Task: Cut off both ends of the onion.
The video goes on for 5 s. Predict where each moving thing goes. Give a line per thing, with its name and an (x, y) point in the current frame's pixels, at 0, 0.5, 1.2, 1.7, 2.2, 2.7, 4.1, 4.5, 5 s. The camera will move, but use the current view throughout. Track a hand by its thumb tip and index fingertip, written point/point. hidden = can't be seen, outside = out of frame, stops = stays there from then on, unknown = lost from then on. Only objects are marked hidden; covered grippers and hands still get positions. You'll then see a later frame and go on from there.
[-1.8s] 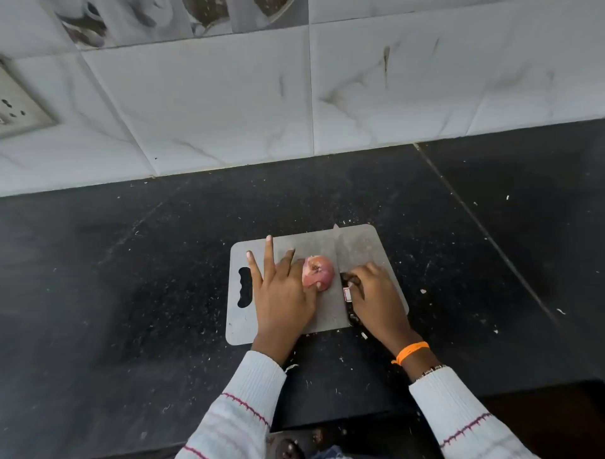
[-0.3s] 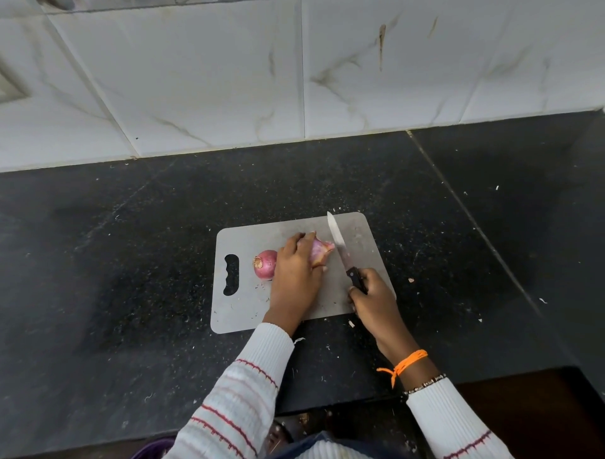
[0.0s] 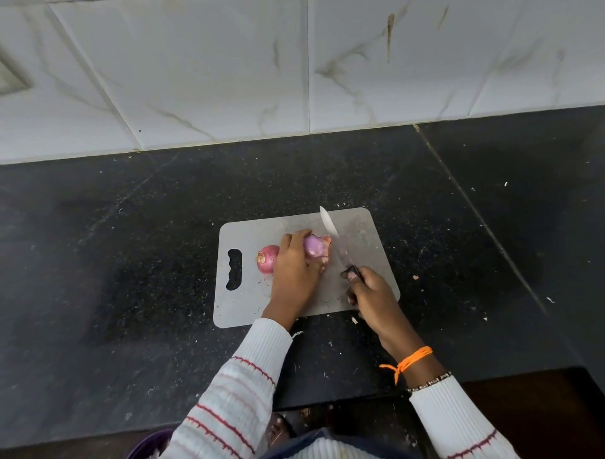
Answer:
large red onion: (315, 247) (322, 246) (321, 242) (322, 241) (317, 250) (321, 250) (320, 259) stops
black-handled knife: (341, 253) (343, 259) (333, 246) (329, 238) (330, 238) (331, 240) (348, 234) (340, 227) (338, 224)
left hand: (320, 258)/(311, 229) (325, 255)/(317, 224) (319, 250)/(312, 224) (321, 248)/(315, 223) (327, 264)/(315, 238) (328, 262)/(310, 232) (323, 279)/(308, 239) (320, 280)/(306, 240) (332, 272)/(314, 239)
right hand: (349, 270)/(340, 273) (348, 278)/(347, 275) (336, 254)/(336, 259) (336, 250)/(337, 255) (336, 261)/(336, 263) (346, 264)/(345, 256) (322, 254)/(328, 243) (329, 241)/(325, 244) (330, 240)/(328, 247)

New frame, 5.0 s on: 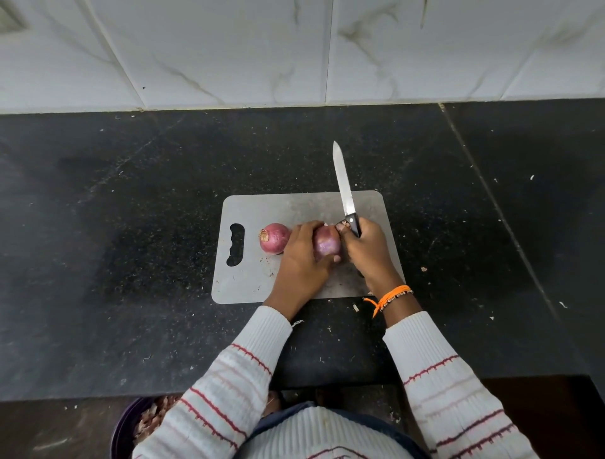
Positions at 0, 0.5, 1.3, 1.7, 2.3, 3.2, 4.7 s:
black-handled knife: (349, 206) (372, 214) (365, 223) (354, 224) (349, 217) (348, 219) (342, 230)
orange-pink onion end piece: (342, 225) (347, 228) (345, 236) (351, 216) stops
left hand: (337, 256)/(322, 221) (335, 265)/(320, 232) (342, 238)/(309, 234) (331, 239)/(324, 217) (326, 251)/(316, 213) (318, 252)/(312, 213) (322, 245)/(322, 217)
right hand: (338, 223)/(335, 230) (356, 223)/(353, 225) (354, 243)/(347, 236) (337, 243)/(335, 234) (339, 233)/(335, 230) (331, 232)/(330, 232) (348, 248)/(341, 249)

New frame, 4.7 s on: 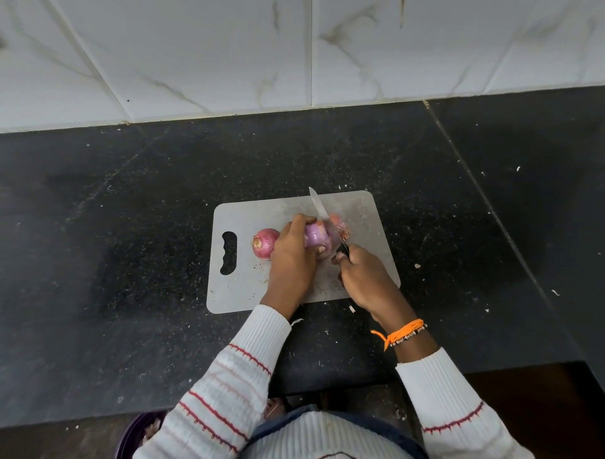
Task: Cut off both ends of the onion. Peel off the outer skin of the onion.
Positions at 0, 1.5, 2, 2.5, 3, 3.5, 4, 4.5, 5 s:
large red onion: (317, 237) (315, 240) (316, 235) (318, 228) (318, 227) (323, 235) (309, 223) (301, 214) (304, 219)
black-handled knife: (334, 232) (346, 217) (361, 213) (356, 203) (356, 211) (363, 199) (338, 213) (331, 232) (328, 218)
left hand: (314, 248)/(313, 220) (320, 251)/(309, 222) (323, 249)/(310, 210) (321, 226)/(322, 224) (303, 209)/(332, 220) (306, 212)/(338, 225) (293, 203)/(326, 211) (291, 193)/(320, 197) (305, 200)/(320, 200)
right hand: (341, 250)/(333, 251) (351, 241)/(356, 234) (341, 233)/(345, 225) (350, 217)/(347, 223) (351, 216)/(345, 234) (342, 223)/(342, 218) (340, 234)/(336, 211) (330, 250)/(327, 215) (332, 235)/(323, 196)

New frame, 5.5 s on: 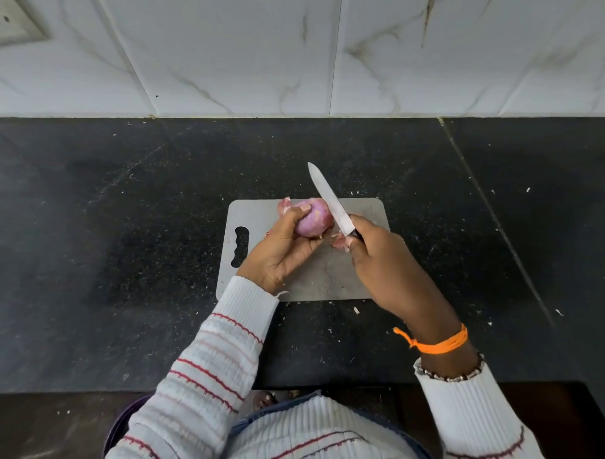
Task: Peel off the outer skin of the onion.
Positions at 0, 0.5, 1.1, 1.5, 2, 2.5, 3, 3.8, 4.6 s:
large red onion: (314, 217) (314, 206) (324, 221) (330, 235) (336, 244) (332, 246) (327, 248) (331, 240) (335, 244)
black-handled knife: (344, 221) (343, 215) (363, 215) stops
left hand: (313, 202)/(324, 205) (302, 182)/(331, 199) (304, 203)/(339, 221) (312, 218)/(341, 225) (317, 229)/(342, 237) (318, 236)/(335, 228) (297, 229)/(336, 240) (308, 226)/(337, 238) (321, 229)/(344, 232)
right hand: (346, 233)/(333, 221) (340, 233)/(342, 207) (361, 221)/(361, 210) (336, 222)/(338, 213) (360, 224)/(354, 219) (330, 239)/(333, 220) (331, 244)/(333, 224) (354, 240)/(356, 234) (345, 233)/(346, 224)

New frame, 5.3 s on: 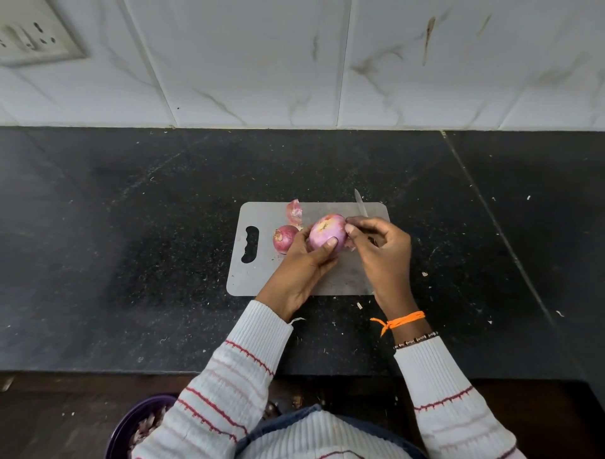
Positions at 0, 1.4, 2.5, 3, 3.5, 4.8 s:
large red onion: (328, 235) (337, 234) (334, 233) (331, 231) (329, 237) (340, 244)
left hand: (336, 239)/(327, 223) (338, 242)/(337, 225) (332, 237)/(328, 221) (321, 233)/(334, 229) (330, 233)/(321, 220) (327, 244)/(327, 238)
right hand: (347, 227)/(348, 220) (358, 225)/(366, 224) (358, 226)/(363, 223) (325, 250)/(332, 210) (318, 264)/(323, 219) (327, 272)/(334, 226)

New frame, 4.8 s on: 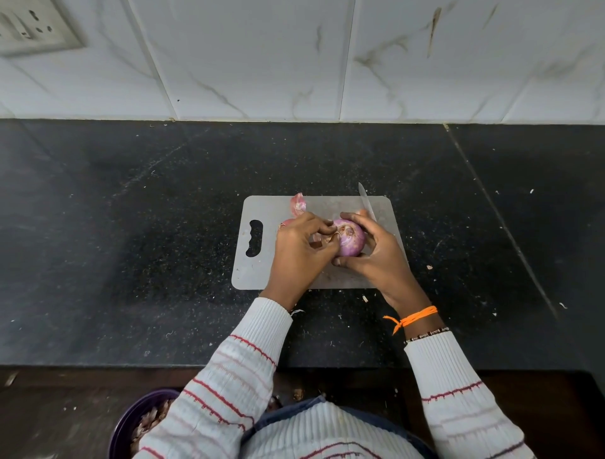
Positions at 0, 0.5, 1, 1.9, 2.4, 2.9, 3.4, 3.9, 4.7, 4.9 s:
large red onion: (347, 238) (345, 238) (340, 241) (337, 238) (359, 227) (361, 232) (357, 234) (352, 229) (361, 242) (358, 246)
left hand: (334, 237)/(333, 232) (333, 234)/(330, 228) (324, 243)/(323, 239) (324, 225)/(318, 226) (324, 228)/(319, 227) (353, 226)/(351, 213) (340, 222)/(343, 220) (313, 208)/(325, 211) (355, 235)/(356, 222) (347, 234)/(350, 227)
right hand: (333, 265)/(341, 219) (331, 267)/(338, 221) (319, 262)/(332, 221) (322, 259)/(334, 219) (359, 244)/(353, 209) (352, 247)/(359, 214) (346, 250)/(354, 214) (342, 245)/(354, 210) (346, 248)/(352, 216) (342, 252)/(349, 219)

